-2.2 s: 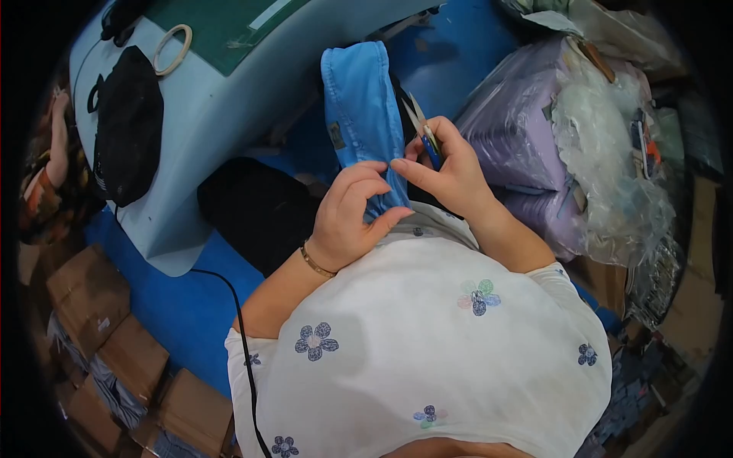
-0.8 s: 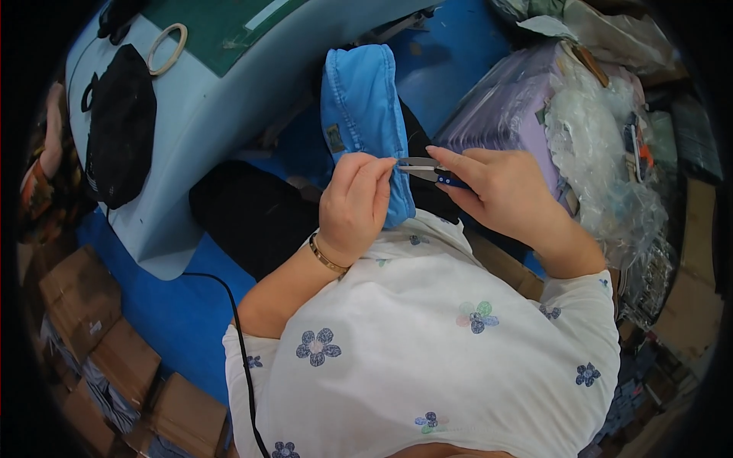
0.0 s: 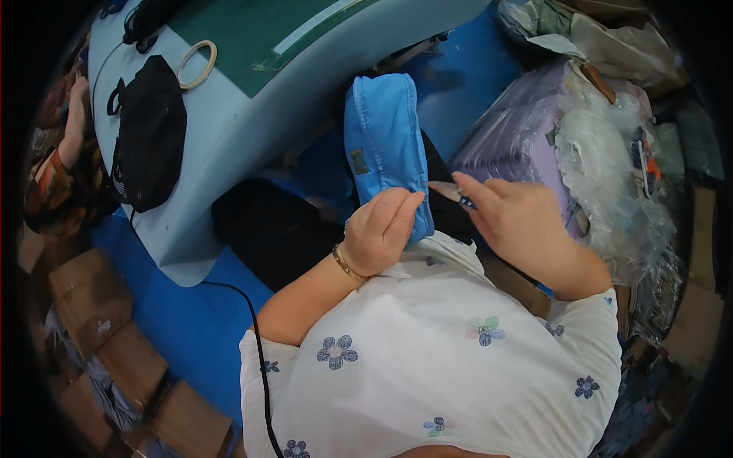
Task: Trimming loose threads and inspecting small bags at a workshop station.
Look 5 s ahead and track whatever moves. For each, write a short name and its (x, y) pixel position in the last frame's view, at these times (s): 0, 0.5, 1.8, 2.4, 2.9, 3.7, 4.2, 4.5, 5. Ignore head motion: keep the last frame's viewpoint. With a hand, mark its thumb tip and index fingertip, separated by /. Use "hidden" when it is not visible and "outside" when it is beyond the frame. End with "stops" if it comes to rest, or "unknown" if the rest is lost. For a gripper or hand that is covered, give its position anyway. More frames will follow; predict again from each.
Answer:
small blue zippered bag: (387, 149) (345, 164) (240, 218) (231, 192) (237, 157) (197, 62) (132, 119) (208, 103) (228, 91)
blue and yellow thread snips: (456, 195) (354, 199) (479, 111) (283, 7) (274, 13) stops
left hand: (408, 206)/(417, 195) (311, 167)/(318, 160) (223, 255)/(202, 231) (188, 228)/(200, 197) (187, 181)/(202, 150) (186, 112)/(163, 116) (148, 140)/(143, 140) (227, 130)/(224, 129) (288, 121)/(275, 123)
right hand: (474, 212)/(460, 179) (347, 226)/(360, 200) (479, 121)/(484, 116) (293, 12)/outside (320, 121)/(291, 120) (232, 9)/outside (204, 140)/(157, 87) (241, 112)/(246, 70) (293, 114)/(290, 61)

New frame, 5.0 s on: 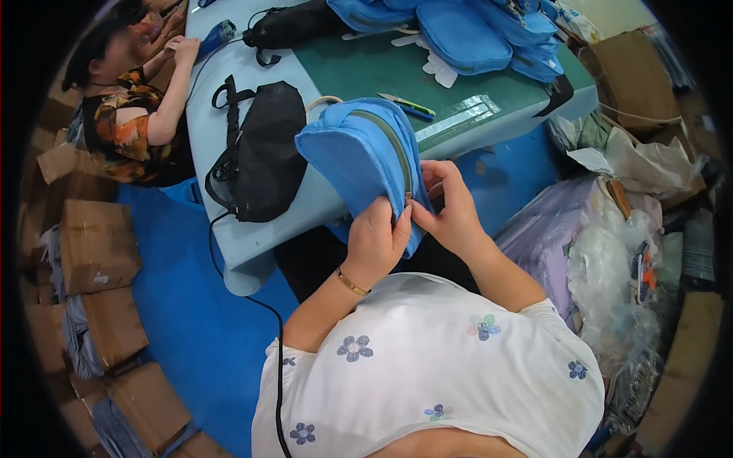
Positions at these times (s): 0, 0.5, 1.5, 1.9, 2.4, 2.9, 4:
small blue zippered bag: (369, 166) (373, 181) (407, 195) (414, 209) (459, 207) (423, 217) (447, 242)
left hand: (410, 211)/(398, 207) (405, 211)/(402, 208) (446, 244)/(432, 241) (411, 260)/(411, 261) (406, 238)/(403, 232) (404, 211)/(400, 184) (453, 179)/(462, 173)
right hand: (410, 204)/(422, 166) (411, 210)/(417, 178) (448, 198)/(450, 165) (462, 205)/(455, 186) (525, 177)/(510, 179) (454, 235)/(454, 219) (484, 298)/(469, 284)

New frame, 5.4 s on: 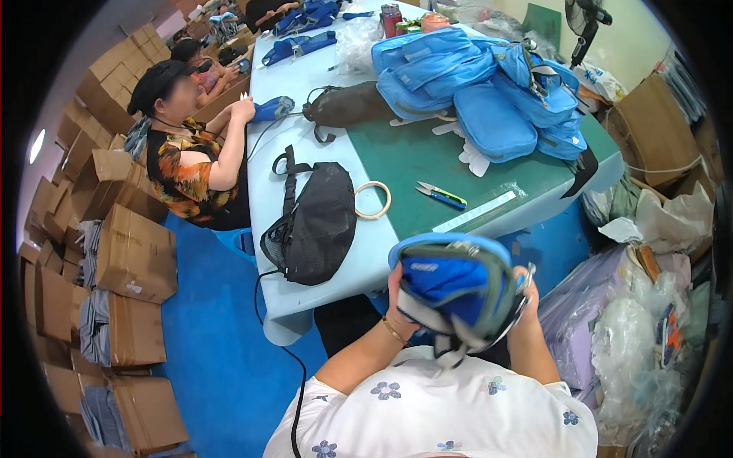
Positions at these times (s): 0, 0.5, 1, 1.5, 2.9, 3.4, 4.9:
small blue zippered bag: (455, 292) (477, 314) (465, 326) (455, 328) (450, 329) (451, 311) (448, 299)
left hand: (401, 262)/(443, 256) (452, 290)/(456, 286) (458, 327)/(459, 294) (429, 319)/(445, 292) (423, 305)/(432, 299) (423, 291)/(440, 281) (393, 264)/(420, 248)
right hand: (522, 279)/(510, 284) (495, 314)/(488, 295) (480, 315)/(491, 293) (472, 329)/(484, 313) (466, 285)/(460, 290) (483, 266)/(474, 250) unknown

